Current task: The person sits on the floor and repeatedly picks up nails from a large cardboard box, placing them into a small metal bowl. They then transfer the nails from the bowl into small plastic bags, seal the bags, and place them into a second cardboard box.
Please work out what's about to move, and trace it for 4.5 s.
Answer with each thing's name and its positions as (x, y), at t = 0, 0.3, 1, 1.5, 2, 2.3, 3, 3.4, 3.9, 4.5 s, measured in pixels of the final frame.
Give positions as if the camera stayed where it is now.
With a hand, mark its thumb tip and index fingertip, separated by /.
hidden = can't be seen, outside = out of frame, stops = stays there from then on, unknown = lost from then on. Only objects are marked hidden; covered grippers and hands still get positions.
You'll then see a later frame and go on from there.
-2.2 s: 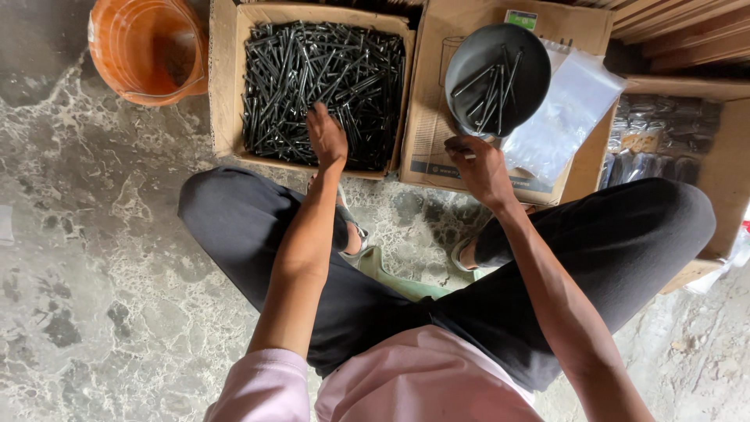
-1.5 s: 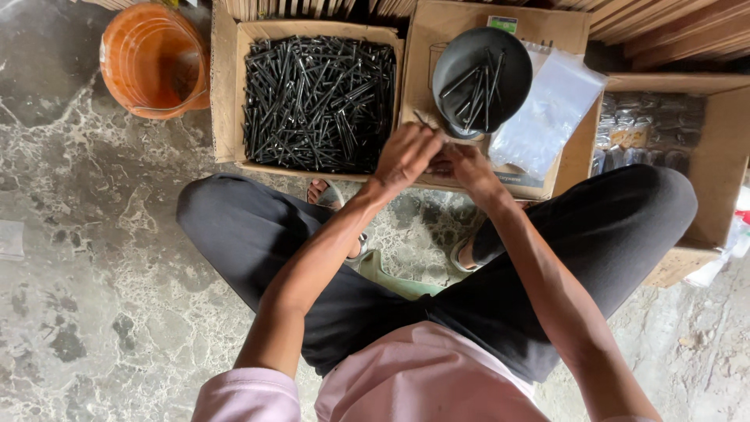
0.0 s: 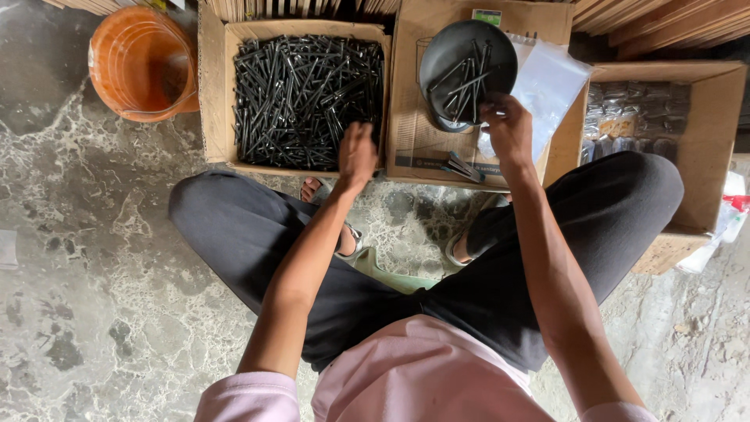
long black nail: hidden hidden hidden (346, 121) (448, 130) (472, 114) (465, 68) stops
long black nail: hidden hidden hidden hidden hidden hidden hidden hidden (332, 137) (409, 108)
left hand: (372, 156)/(371, 134) (349, 165)/(343, 154) (341, 139)/(341, 137) (351, 132)/(347, 125) (445, 149)/(442, 135) (384, 136)/(380, 131) (351, 159)/(342, 153) (355, 161)/(347, 159) (345, 140)/(334, 133) (417, 114)/(411, 104)
right hand: (487, 111)/(486, 96) (441, 146)/(439, 133) (433, 147)/(430, 138) (431, 149)/(427, 140) (452, 121)/(445, 122) (465, 116)/(469, 106) (454, 121)/(457, 107) (454, 123)/(454, 109) (463, 120)/(462, 106) (466, 115)/(463, 108)

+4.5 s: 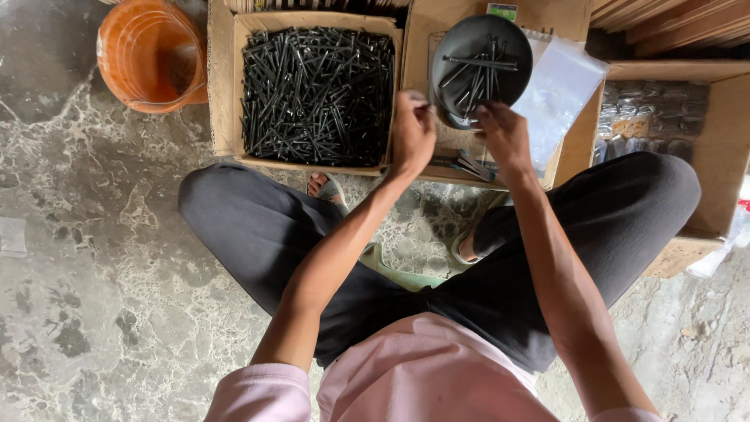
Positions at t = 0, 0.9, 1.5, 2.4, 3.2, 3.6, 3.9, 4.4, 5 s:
long black nail: (422, 104) (440, 107) hidden hidden hidden hidden hidden hidden hidden
left hand: (430, 110)/(424, 100) (438, 114)/(442, 105) (468, 114)/(476, 107) (466, 142)/(474, 139) (466, 158)/(475, 154) stops
right hand: (481, 112)/(477, 104) (499, 107)/(502, 91) (526, 123)/(532, 104) (513, 152)/(509, 144) (555, 117)/(557, 101) (548, 118)/(549, 115) (554, 115)/(553, 124) (558, 115)/(556, 116) (554, 116)/(558, 103)

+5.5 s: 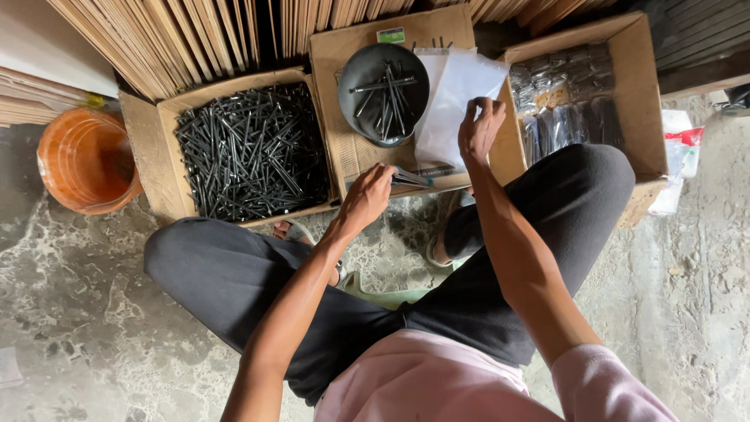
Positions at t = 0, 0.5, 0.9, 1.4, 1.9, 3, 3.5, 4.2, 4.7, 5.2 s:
small clear plastic bag: (461, 107) (456, 103) (455, 108) (432, 110) (359, 167) (360, 190) (363, 197) (366, 190) (364, 184) (359, 171)
left hand: (387, 182)/(396, 174) (389, 181)/(399, 175) (392, 182)/(399, 178) (396, 159)/(397, 156) (369, 165)/(360, 167) (366, 191)/(369, 173) (371, 199)/(380, 188) (367, 191)/(370, 188) (350, 182)/(354, 175) (345, 169)/(339, 169)
right hand: (472, 103)/(473, 105) (480, 93)/(471, 99) (482, 91)/(476, 94) (469, 102)/(466, 103) (398, 134)/(401, 132) (378, 181)/(374, 174) (381, 199)/(383, 197) (382, 202)/(383, 190) (396, 180)/(393, 166) (397, 167)/(406, 162)

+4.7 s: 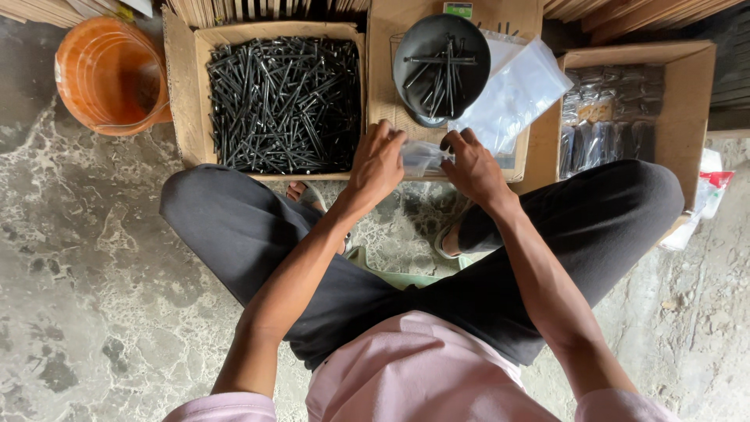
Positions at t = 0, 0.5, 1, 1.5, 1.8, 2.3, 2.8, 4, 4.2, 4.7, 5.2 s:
small clear plastic bag: (423, 157) (421, 142) (429, 149) (430, 141) (426, 139) (422, 137) (430, 142) (417, 144) stops
left hand: (397, 153)/(402, 147) (396, 139)/(391, 138) (414, 155)/(408, 152) (407, 126)/(410, 129) (403, 114)/(405, 120) (398, 136)/(394, 131) (403, 151)/(404, 132) (388, 153)/(394, 160) (390, 158)/(394, 166) (397, 156)/(401, 153) (394, 147)/(401, 147)
right hand: (445, 161)/(444, 146) (449, 148)/(457, 145) (451, 151)/(454, 150) (461, 133)/(453, 132) (459, 123)/(451, 130) (431, 148)/(439, 144) (449, 143)/(464, 136) (440, 153)/(435, 141) (439, 157)/(437, 134) (435, 116)/(448, 120) (436, 93)/(454, 95)

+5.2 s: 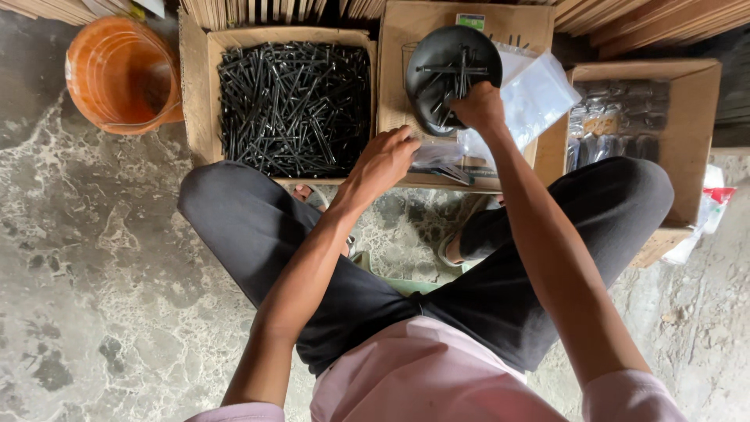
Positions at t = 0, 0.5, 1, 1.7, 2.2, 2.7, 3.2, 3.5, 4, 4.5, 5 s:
long black nail: (452, 108) (487, 125) (460, 145) (439, 150) hidden hidden hidden hidden hidden hidden hidden
long black nail: hidden hidden hidden hidden hidden (463, 98) (475, 121) (485, 114) (451, 135) hidden hidden
left hand: (408, 154)/(414, 154) (412, 153)/(413, 153) (414, 153)/(418, 156) (416, 157)/(418, 160) (424, 151)/(416, 153) (423, 150)/(411, 159) (413, 154)/(420, 158) (417, 159)/(425, 166) (408, 148)/(420, 149) (415, 148)/(429, 154) (411, 148)/(430, 154)
right hand: (449, 102)/(466, 104) (492, 128)/(490, 121) (472, 146)/(471, 139) (457, 142)/(456, 143) (469, 142)/(465, 135) (444, 112)/(458, 117) (484, 125)/(479, 118) (457, 129)/(459, 118) (449, 143)/(454, 137) (451, 139)/(453, 134) (453, 141)/(461, 122)

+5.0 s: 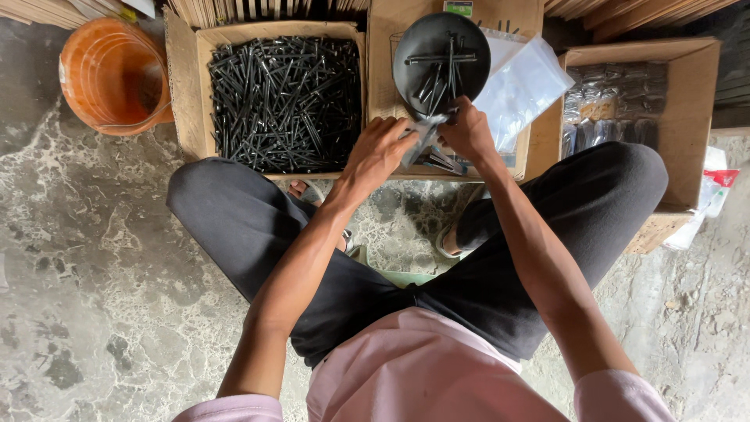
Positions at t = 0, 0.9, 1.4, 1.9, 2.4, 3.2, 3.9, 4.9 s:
small clear plastic bag: (423, 135) (418, 129) (422, 131) (402, 131) (403, 141) (415, 134) (405, 142) (421, 128)
long black nail: hidden hidden (452, 87) (459, 94) (433, 134) (418, 128) hidden hidden
left hand: (395, 137)/(414, 143) (393, 125)/(389, 124) (406, 130)/(401, 133) (404, 125)/(401, 127) (396, 121)/(390, 127) (397, 122)/(388, 131) (398, 122)/(392, 124) (397, 139)/(407, 129)
right hand: (439, 129)/(447, 110) (442, 129)/(441, 117) (441, 99)/(452, 93) (457, 104)/(461, 102) (455, 131)/(450, 123) (433, 132)/(430, 131) (411, 148)/(416, 132) (448, 129)/(444, 116)

